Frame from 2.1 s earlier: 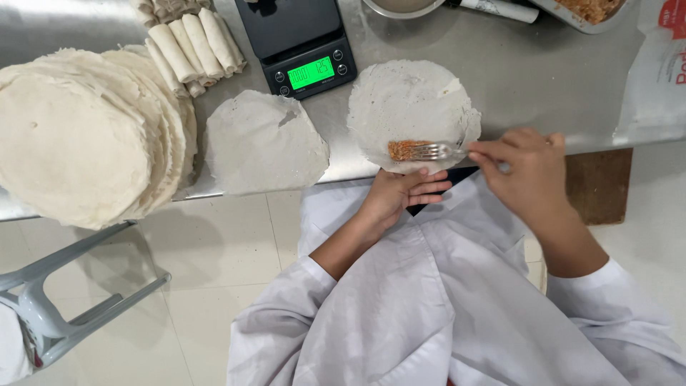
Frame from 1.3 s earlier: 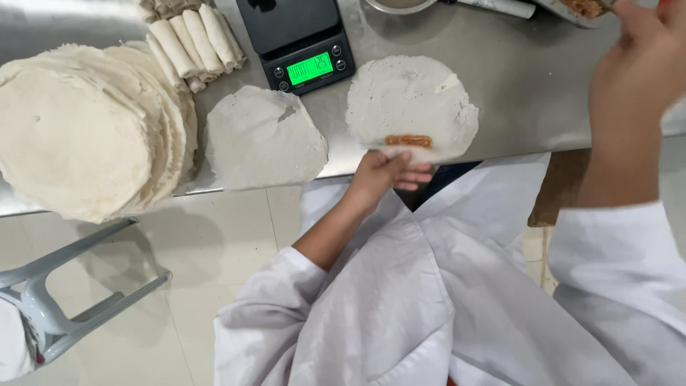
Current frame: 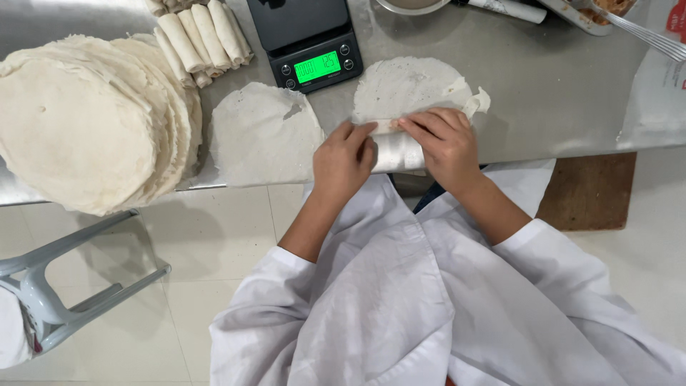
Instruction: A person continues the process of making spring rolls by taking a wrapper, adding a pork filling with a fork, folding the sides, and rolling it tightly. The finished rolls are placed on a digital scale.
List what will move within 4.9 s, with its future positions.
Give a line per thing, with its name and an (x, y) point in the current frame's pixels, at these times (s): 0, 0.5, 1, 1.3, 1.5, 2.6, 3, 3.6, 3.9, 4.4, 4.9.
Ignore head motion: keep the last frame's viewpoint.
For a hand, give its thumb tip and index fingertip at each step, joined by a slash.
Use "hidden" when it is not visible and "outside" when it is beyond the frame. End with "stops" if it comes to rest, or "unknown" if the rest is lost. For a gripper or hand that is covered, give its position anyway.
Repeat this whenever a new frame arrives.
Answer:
thin spring roll wrapper: (416, 101) (431, 100) (419, 98) (415, 95) (415, 98) (411, 109) (412, 110) (412, 110) (417, 111) (413, 101) (412, 118)
left hand: (371, 144)/(376, 134) (408, 137)/(423, 131) (399, 141)/(414, 150) (399, 135)/(414, 131) (399, 135)/(412, 122) (416, 145)/(419, 122) (411, 154)/(417, 126) (413, 145)/(418, 123) (416, 128)/(418, 122) (401, 104)/(399, 102) (403, 131)/(403, 123)
right hand: (415, 132)/(399, 128) (452, 135)/(445, 126) (429, 135)/(426, 129) (424, 136)/(417, 132) (429, 132)/(420, 128) (444, 77)/(436, 74) (500, 43)/outside (444, 92)/(399, 89) (473, 103)/(427, 101) (430, 103)/(427, 103) (429, 127)/(418, 114)

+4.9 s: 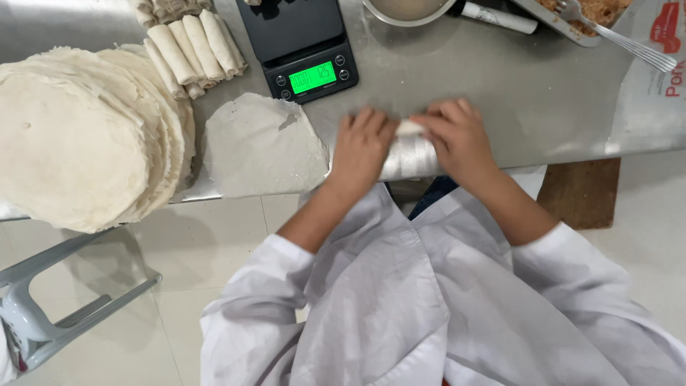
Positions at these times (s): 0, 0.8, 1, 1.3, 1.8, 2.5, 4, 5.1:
metal fork: (615, 36) (615, 36) (615, 36) (615, 36) (615, 36) (615, 36) (464, 152) hidden
thin spring roll wrapper: (406, 128) outside hidden hidden hidden outside hidden hidden
thin spring roll wrapper with a tear: (264, 145) (264, 145) (255, 142) (383, 125) (444, 113) (429, 123) (425, 117) (429, 103)
left hand: (397, 140)/(397, 132) (318, 160)/(298, 145) (301, 155)/(298, 152) (374, 178)/(377, 176) (396, 144)/(383, 131) (368, 128)/(348, 112) (424, 171)/(434, 198) (430, 141)/(429, 151)
right hand: (423, 136)/(411, 123) outside unknown

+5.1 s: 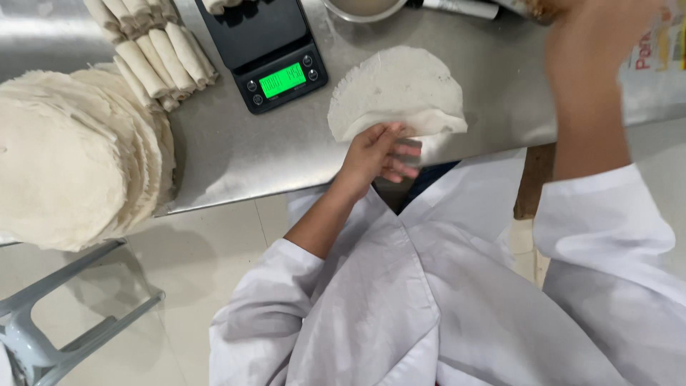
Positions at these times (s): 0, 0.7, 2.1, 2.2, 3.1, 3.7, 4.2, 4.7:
thin spring roll wrapper with a tear: (397, 96) (392, 95) (393, 94) (393, 93) (388, 110) (391, 111) (393, 119) (398, 104)
left hand: (401, 134)/(402, 144) (372, 128)/(368, 110) (379, 142)/(385, 123) (378, 137)/(379, 124) (372, 134)/(378, 125) (384, 138)/(389, 124) (385, 140)/(391, 127) (390, 128)/(396, 118)

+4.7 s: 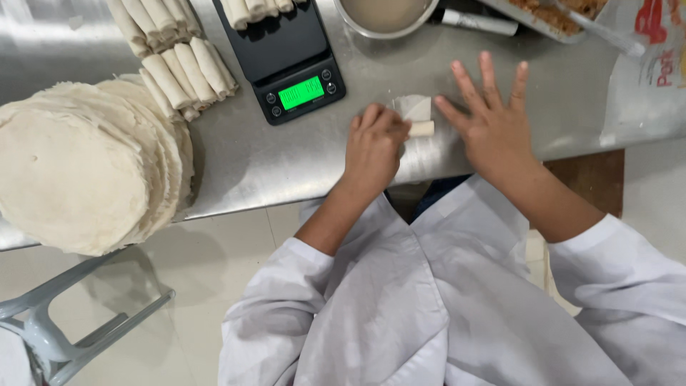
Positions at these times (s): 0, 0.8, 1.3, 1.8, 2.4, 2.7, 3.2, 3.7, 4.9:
thin spring roll wrapper with a tear: (413, 121) (406, 115) (410, 105) (402, 129) (248, 1) (231, 13) hidden hidden hidden
small stack of round wrappers: hidden hidden hidden hidden hidden (57, 176) (0, 185) (429, 141) (416, 121)
left hand: (405, 145)/(410, 135) (398, 126)/(402, 122) (391, 106)/(402, 100) (379, 133)/(382, 129) (279, 8)/(262, 2) (131, 135)/(57, 140) (37, 225)/(68, 221) (374, 185)/(373, 173) (385, 181)/(370, 161)
right hand: (471, 131)/(431, 111) (419, 121)/(415, 120) (430, 102)/(423, 99) (421, 139)/(423, 112) (426, 133)/(428, 118) (426, 132)/(426, 118) (418, 143)/(413, 133) (510, 127)/(466, 125) (391, 175)/(393, 181)

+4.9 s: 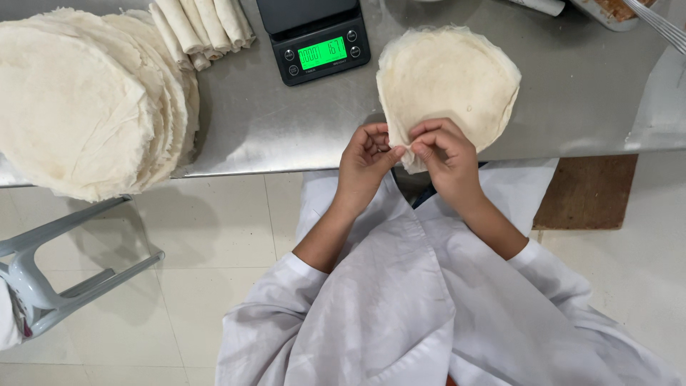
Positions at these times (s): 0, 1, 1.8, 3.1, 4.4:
small stack of round wrappers: (448, 91) (448, 103) (442, 129) (251, 132) (251, 132)
left hand: (405, 152)/(391, 131) (389, 139)/(396, 117) (405, 126)/(407, 103) (368, 150)/(374, 133) (398, 121)/(401, 121)
right hand: (415, 146)/(415, 153) (465, 123)/(444, 113) (439, 122)/(438, 113) (436, 168)/(428, 136) (417, 168)/(411, 161)

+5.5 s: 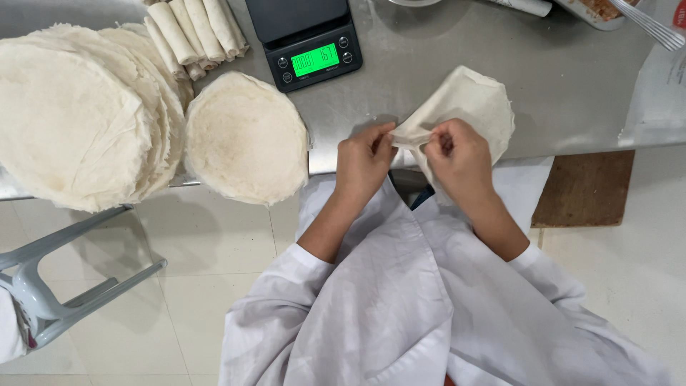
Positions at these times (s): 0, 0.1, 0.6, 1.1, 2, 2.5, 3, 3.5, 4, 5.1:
thin translucent wrapper: hidden hidden hidden hidden hidden hidden (367, 118) (277, 131) (269, 130) (269, 130)
round pale wrapper: (461, 123) (459, 126) (451, 132) (449, 132) (438, 136) (436, 145) (500, 125) (486, 116) (418, 111) (429, 107)
left hand: (391, 141)/(396, 132) (394, 144)/(403, 131) (398, 150)/(407, 125) (388, 148)/(405, 126) (404, 149)/(408, 117) (415, 130)/(413, 128) (302, 115)/(311, 123) (316, 137)/(303, 113) (376, 150)/(368, 136) (477, 130)/(454, 74)
right hand: (432, 145)/(431, 144) (431, 147)/(436, 142) (434, 149)/(425, 149) (453, 133)/(444, 129) (432, 139)/(420, 130) (428, 131)/(424, 130) (580, 94)/(575, 109) (535, 119)/(531, 98) (478, 120)/(490, 89) unknown

